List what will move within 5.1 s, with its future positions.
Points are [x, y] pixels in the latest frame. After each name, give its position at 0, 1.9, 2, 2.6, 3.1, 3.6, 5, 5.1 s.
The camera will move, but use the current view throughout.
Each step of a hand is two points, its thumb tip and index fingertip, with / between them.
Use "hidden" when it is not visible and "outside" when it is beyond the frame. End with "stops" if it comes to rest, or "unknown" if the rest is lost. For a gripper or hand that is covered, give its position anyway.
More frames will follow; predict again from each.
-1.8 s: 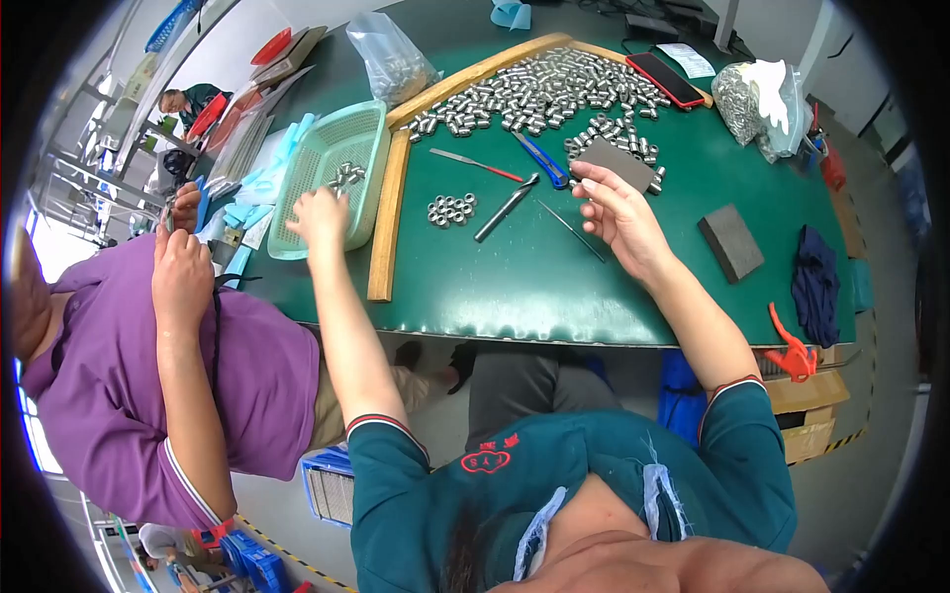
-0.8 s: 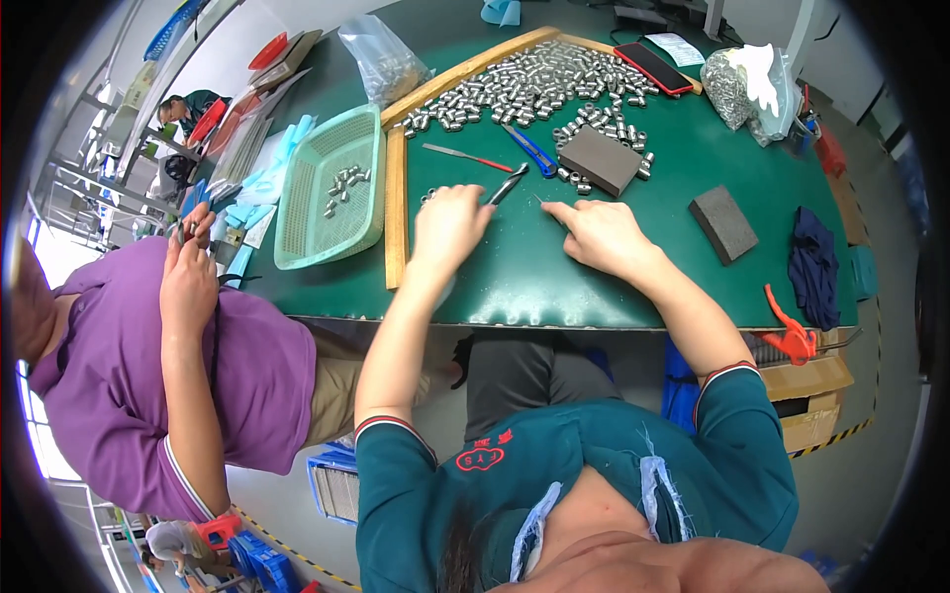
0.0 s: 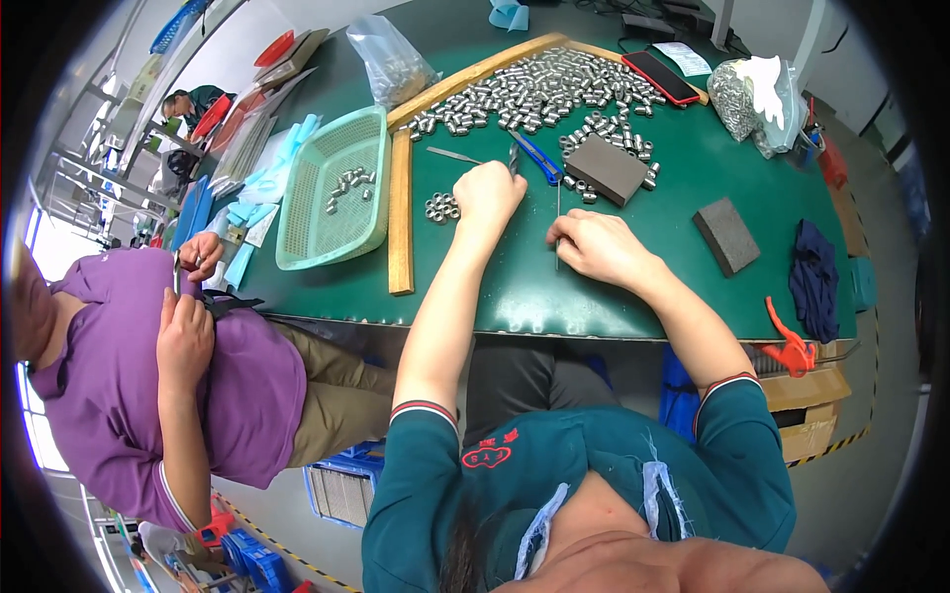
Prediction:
thin needle file with green handle: [558, 225] [545, 206] [558, 206] [552, 197] [591, 160] [596, 172] [593, 175] [589, 176]
steel drill bit: [512, 169] [532, 162] [532, 162] [532, 162] [532, 162] hidden hidden hidden
small steel sleeve: hidden hidden hidden [499, 149] [531, 171] [546, 181] [554, 189] [553, 190]
left hand: [516, 184]/[498, 189] [469, 193]/[455, 183] [485, 184]/[471, 170] [505, 158]/[507, 133] [535, 184]/[536, 158] [546, 193]/[546, 167] [553, 199]/[555, 173] [554, 200]/[557, 173]
right hand: [566, 245]/[560, 241] [549, 208]/[549, 202] [554, 208]/[555, 201] [572, 213]/[572, 217] [614, 187]/[609, 184] [625, 201]/[617, 200] [609, 205]/[607, 203] [601, 208]/[602, 203]

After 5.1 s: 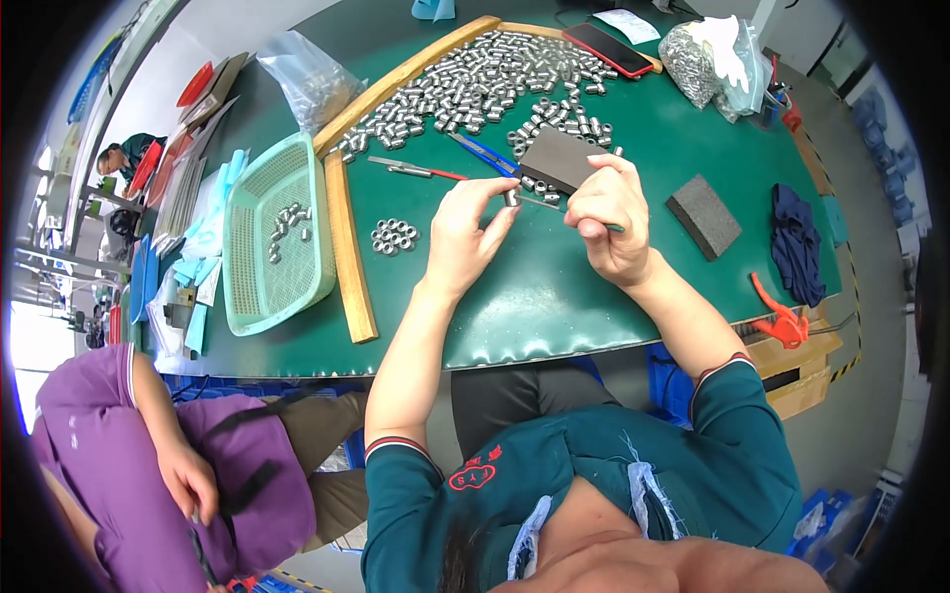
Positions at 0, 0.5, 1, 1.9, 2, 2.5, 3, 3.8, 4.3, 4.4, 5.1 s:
thin needle file with green handle: [567, 212] [572, 211] [587, 190] [563, 202] [584, 213] [571, 196] [607, 138] [550, 219] [571, 230] [554, 223] [566, 234]
small steel sleeve: [511, 197] [506, 193] [497, 185] [505, 195] [500, 192] [506, 192] [495, 186] [513, 200] [500, 197] stops
left hand: [512, 207]/[512, 179] [506, 205]/[507, 178] [501, 198]/[499, 168] [508, 207]/[509, 180] [504, 203]/[504, 175] [512, 208]/[513, 175] [497, 193]/[498, 167] [508, 206]/[513, 182] stops
right hand: [573, 223]/[572, 214] [577, 224]/[578, 217] [611, 192]/[597, 195] [573, 208]/[573, 209] [595, 217]/[590, 214] [579, 197]/[572, 197] [657, 132]/[624, 134] [531, 226]/[541, 217] [558, 261]/[571, 239] [537, 245]/[548, 228] [544, 258]/[556, 237]

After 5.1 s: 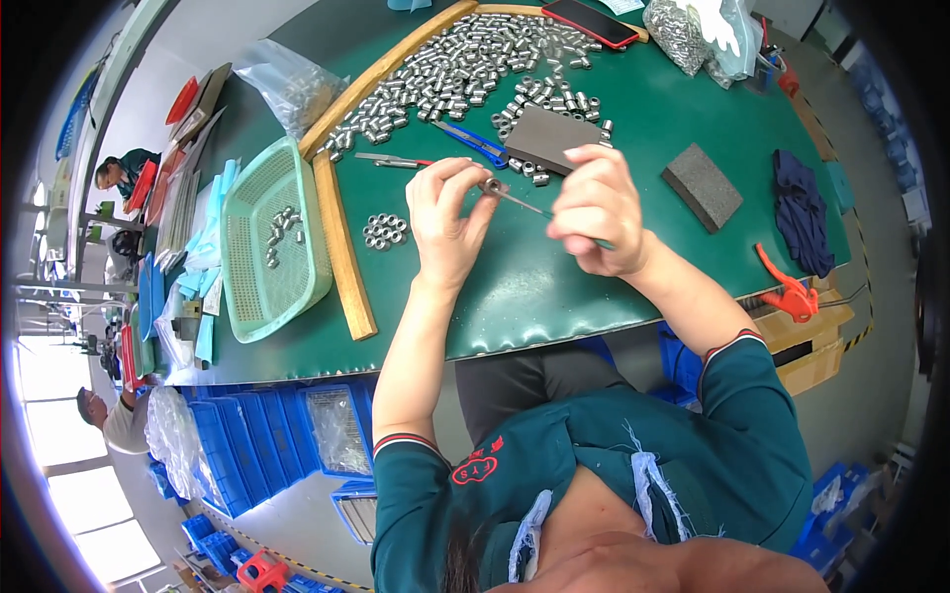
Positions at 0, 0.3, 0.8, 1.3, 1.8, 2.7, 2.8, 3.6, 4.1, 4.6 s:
thin needle file with green handle: [551, 216] [573, 212] [574, 190] [568, 185] [571, 180] [516, 164] [514, 187] [501, 224] stops
small steel sleeve: [491, 185] [486, 181] [490, 182] [487, 181] [484, 179] [463, 162] [457, 160] [477, 174] [488, 180] [507, 189]
left hand: [495, 196]/[486, 174] [489, 190]/[477, 170] [500, 190]/[486, 171] [499, 190]/[484, 170] [495, 187]/[481, 169] [470, 171]/[459, 144] [469, 172]/[452, 143] [491, 186]/[470, 161] [500, 192]/[483, 165] [506, 199]/[500, 170]
right hand: [532, 243]/[542, 220] [594, 243]/[581, 218] [603, 206]/[588, 194] [600, 189]/[585, 185] [623, 184]/[599, 180] [526, 183]/[530, 176] [511, 219]/[521, 206] [517, 178]/[504, 168] [523, 170]/[508, 170] [517, 179]/[500, 187]

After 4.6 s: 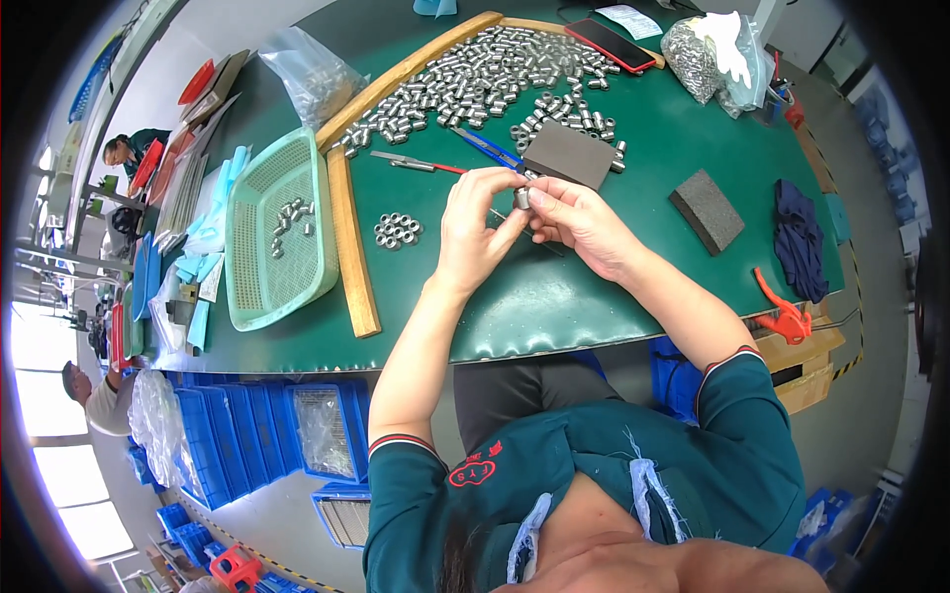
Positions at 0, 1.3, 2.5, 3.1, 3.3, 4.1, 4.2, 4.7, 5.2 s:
brown-gray sanding sponge with white label: [568, 156] [568, 156] [515, 189] [543, 151] [508, 201] [517, 178] [535, 160] [538, 154] [529, 158]
small steel sleeve: [522, 199] [530, 199] hidden [484, 169] hidden hidden hidden [483, 168] [485, 168]
left hand: [520, 209]/[518, 180] [527, 210]/[521, 181] [493, 192]/[481, 163] [487, 180]/[474, 152] [492, 191]/[485, 163] [488, 189]/[479, 163] [491, 187]/[486, 159] [489, 178]/[477, 152] [488, 182]/[477, 156]
right hand: [534, 190]/[516, 196] [539, 179]/[516, 199] [518, 240]/[501, 181] [541, 197]/[538, 138] [523, 242]/[498, 195] [527, 226]/[507, 173] [535, 209]/[522, 153] [537, 198]/[534, 143] [532, 204]/[520, 151]

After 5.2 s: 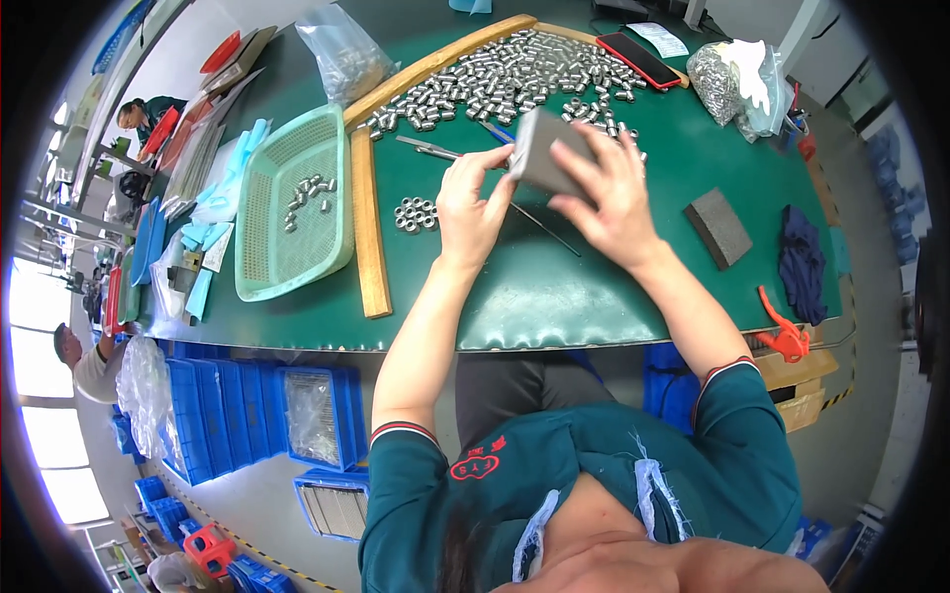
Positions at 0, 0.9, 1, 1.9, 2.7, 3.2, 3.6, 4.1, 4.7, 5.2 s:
thin needle file with green handle: [543, 228] [543, 228] [543, 228] [543, 228] [543, 228] [543, 228] [543, 228] [543, 228] [546, 233] [568, 191]
brown-gray sanding sponge with white label: [558, 157] [588, 160] [583, 160] [591, 159] stops
small steel sleeve: [513, 163] [516, 164] [518, 165] [557, 187] [555, 190] [472, 150] hidden hidden hidden hidden
small steel sleeve: hidden hidden hidden hidden hidden hidden hidden hidden [457, 163] [494, 158]
left hand: [514, 177]/[506, 150] [516, 175]/[506, 151] [515, 175]/[506, 150] [552, 205]/[550, 175] [553, 204]/[551, 177] [481, 159]/[464, 145] [309, 231]/[293, 233] [429, 218]/[419, 206] [474, 176]/[469, 164] [504, 170]/[498, 141]
right hand: [555, 203]/[551, 149] [583, 181]/[585, 141] [577, 178]/[581, 138] [572, 178]/[542, 188] [569, 182]/[546, 190] [580, 167]/[542, 175] [536, 222]/[529, 194] [570, 232]/[546, 200] [552, 245]/[533, 243] [573, 194]/[564, 189]

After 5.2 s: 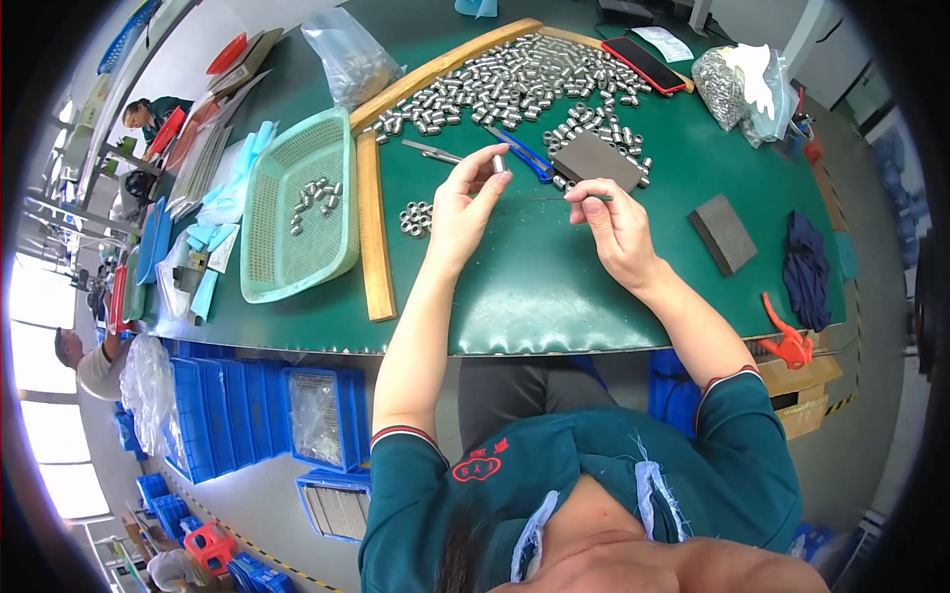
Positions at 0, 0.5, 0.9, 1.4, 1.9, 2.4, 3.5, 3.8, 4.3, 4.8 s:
thin needle file with green handle: [570, 199] [567, 214] [569, 214] [565, 219] [585, 199] [599, 199] [599, 201] [589, 206] [608, 200] [589, 199]
small steel sleeve: [499, 163] [507, 175] [507, 176] [511, 178] [512, 182] [520, 186] [521, 188] [527, 192] [516, 183] [525, 190]
left hand: [508, 176]/[503, 147] [519, 185]/[503, 159] [517, 185]/[499, 162] [525, 188]/[508, 164] [522, 191]/[509, 167] [527, 196]/[517, 171] [529, 199]/[522, 174] [535, 204]/[530, 178] [526, 195]/[518, 170] [532, 200]/[528, 175]
right hand: [577, 200]/[568, 195] [570, 207]/[572, 206] [568, 212]/[574, 205] [555, 216]/[564, 213] [587, 194]/[585, 197] [610, 205]/[604, 201] [603, 205]/[601, 203] [585, 213]/[588, 208] [621, 209]/[615, 205] [592, 205]/[588, 201]

